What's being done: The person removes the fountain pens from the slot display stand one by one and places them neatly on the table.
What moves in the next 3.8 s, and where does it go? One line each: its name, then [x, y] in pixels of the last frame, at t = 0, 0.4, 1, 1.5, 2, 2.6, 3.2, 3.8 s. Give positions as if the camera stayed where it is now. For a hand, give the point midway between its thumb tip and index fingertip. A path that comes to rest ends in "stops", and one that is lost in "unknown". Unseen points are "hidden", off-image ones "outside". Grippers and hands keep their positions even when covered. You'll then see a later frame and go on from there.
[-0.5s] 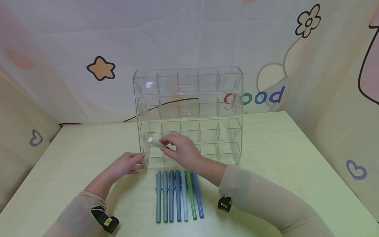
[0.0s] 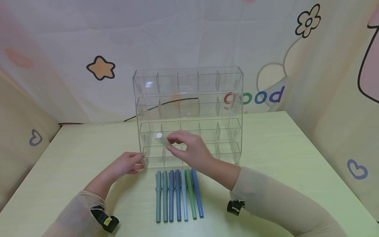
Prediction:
pale green fountain pen: [167, 143] [179, 144] [197, 150] [199, 155] [205, 168] [209, 186] [215, 189] [206, 191]
right hand: [170, 143] [181, 145] [198, 147] [199, 150] [203, 158] [205, 173] [209, 176] [204, 175]

